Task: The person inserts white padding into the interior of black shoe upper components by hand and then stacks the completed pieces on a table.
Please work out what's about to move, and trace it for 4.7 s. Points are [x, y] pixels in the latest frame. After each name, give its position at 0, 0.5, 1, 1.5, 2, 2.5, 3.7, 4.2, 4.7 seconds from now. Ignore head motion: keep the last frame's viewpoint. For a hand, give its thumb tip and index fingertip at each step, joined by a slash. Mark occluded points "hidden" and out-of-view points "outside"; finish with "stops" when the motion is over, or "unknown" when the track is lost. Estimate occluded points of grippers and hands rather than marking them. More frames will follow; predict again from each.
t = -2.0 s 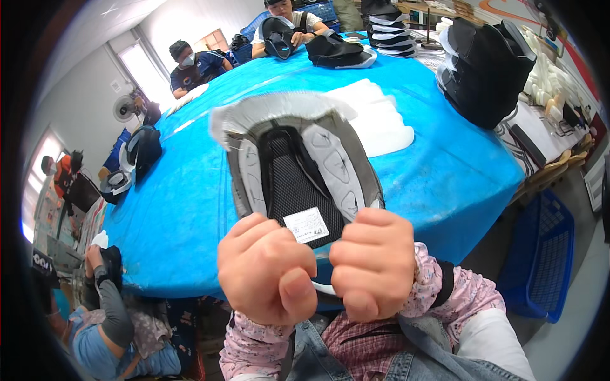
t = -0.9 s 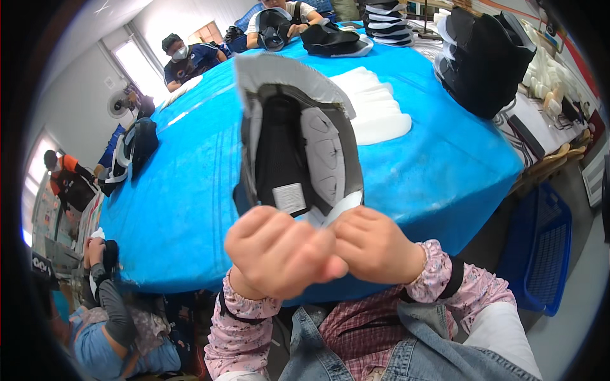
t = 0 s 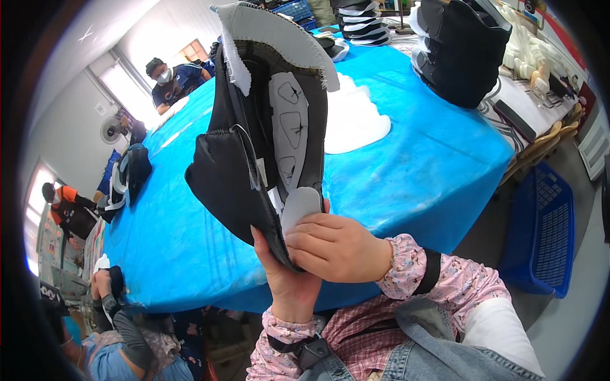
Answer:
black shoe upper with white padding: [265, 138] [263, 134] [248, 146] [329, 162] [335, 147] [332, 168] [338, 180] [325, 182] [322, 170]
left hand: [243, 234]/[297, 197] [238, 240]/[291, 202] [263, 218]/[292, 201] [268, 211]/[250, 170] [291, 170]/[259, 156] [269, 218]/[256, 170] [268, 227]/[267, 176] [269, 224]/[268, 171] [275, 216]/[273, 167]
right hand: [306, 260]/[297, 251] [312, 250]/[296, 237] [324, 231]/[302, 210] [353, 190]/[341, 180] [337, 199]/[337, 194] [349, 192]/[338, 184] unknown

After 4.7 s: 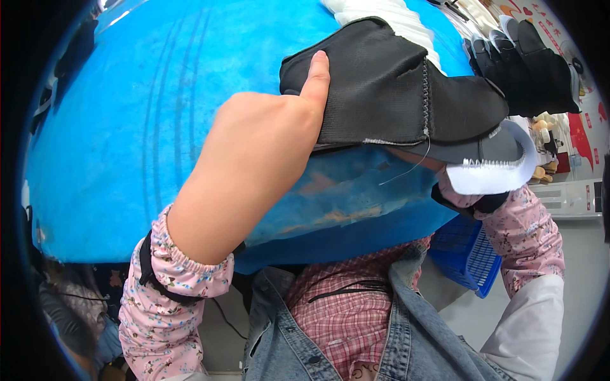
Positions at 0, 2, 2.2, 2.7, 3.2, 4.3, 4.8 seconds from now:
black shoe upper with white padding: [405, 100] [404, 65] [405, 70] [402, 66] [371, 65] [437, 47] hidden
left hand: [283, 133]/[321, 58] [321, 90]/[284, 158] [323, 88]/[294, 165] [329, 213]/[358, 166] [375, 203]/[403, 167] [282, 148]/[281, 130] [286, 151]/[285, 134]

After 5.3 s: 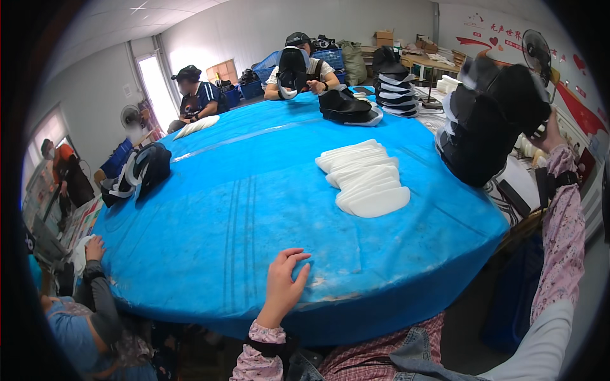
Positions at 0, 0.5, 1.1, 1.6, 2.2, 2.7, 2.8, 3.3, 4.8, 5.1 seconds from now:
black shoe upper with white padding: [510, 93] [482, 100] [502, 84] [495, 90] [492, 90] [499, 87] [499, 85] [495, 92] [503, 93] [496, 98]
left hand: [307, 267]/[307, 257] [302, 269]/[302, 260] [304, 270]/[305, 260] [302, 272]/[302, 263] [303, 271]/[302, 263] [303, 272]/[303, 262] [302, 272]/[303, 262] [302, 271]/[301, 258] [449, 240]/[453, 209] [374, 235]/[372, 211]
right hand: [551, 102]/[536, 111] [518, 93]/[524, 87] [515, 81]/[524, 80] [509, 92]/[516, 82] [499, 125]/[509, 74] [502, 108]/[507, 64] [500, 101]/[507, 63] [498, 115]/[501, 73] [494, 96]/[499, 71] [492, 105]/[500, 84]

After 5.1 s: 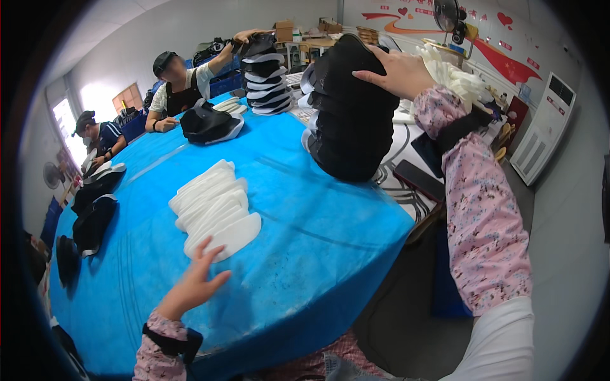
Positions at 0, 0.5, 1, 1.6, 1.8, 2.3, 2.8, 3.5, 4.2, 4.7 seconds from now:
black shoe upper with white padding: [351, 65] [352, 73] [352, 73] [373, 68] [389, 68] [383, 75] [352, 90] stops
stack of black shoe uppers: [349, 126] [349, 126] [350, 122] [362, 128] [367, 132] [364, 132] [349, 140] stops
left hand: [227, 278]/[222, 251] [168, 323]/[159, 302] [170, 323]/[159, 303] unknown
right hand: [354, 75]/[368, 44] [398, 86]/[416, 64] [353, 161]/[383, 135] [387, 173]/[403, 150] [395, 175]/[407, 148] [386, 176]/[397, 148] [462, 146]/[469, 114] [386, 91]/[400, 69] [409, 107]/[428, 70] [281, 285]/[277, 271]

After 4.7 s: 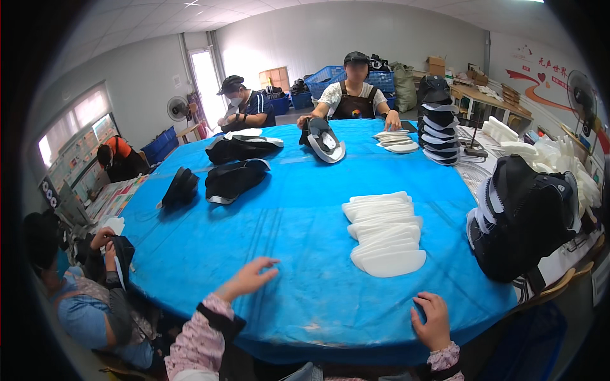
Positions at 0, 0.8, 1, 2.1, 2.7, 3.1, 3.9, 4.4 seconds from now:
left hand: [276, 274]/[278, 263] [235, 304]/[238, 293] [211, 335]/[213, 325] [142, 356]/[143, 344] unknown
right hand: [413, 313]/[417, 301] [376, 320]/[374, 307] [321, 351]/[307, 329] outside outside outside outside [236, 329]/[209, 318]

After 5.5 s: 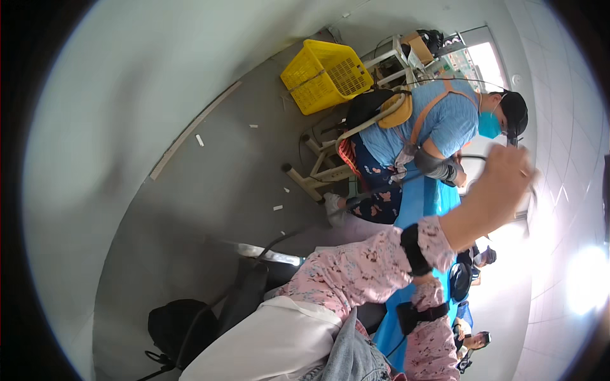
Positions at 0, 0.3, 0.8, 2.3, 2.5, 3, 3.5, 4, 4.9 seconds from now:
black cable: [381, 192] [415, 275] [420, 246] [520, 181] [431, 166] [244, 221] hidden hidden hidden
left hand: [521, 193]/[529, 180] [548, 358]/[550, 359] unknown
right hand: [391, 262]/[392, 243] [333, 288]/[303, 232] [411, 268]/[355, 275] [561, 295]/[545, 239] [510, 232]/[495, 208] [473, 277]/[462, 262] [436, 347]/[432, 339] [407, 380]/[406, 379] outside

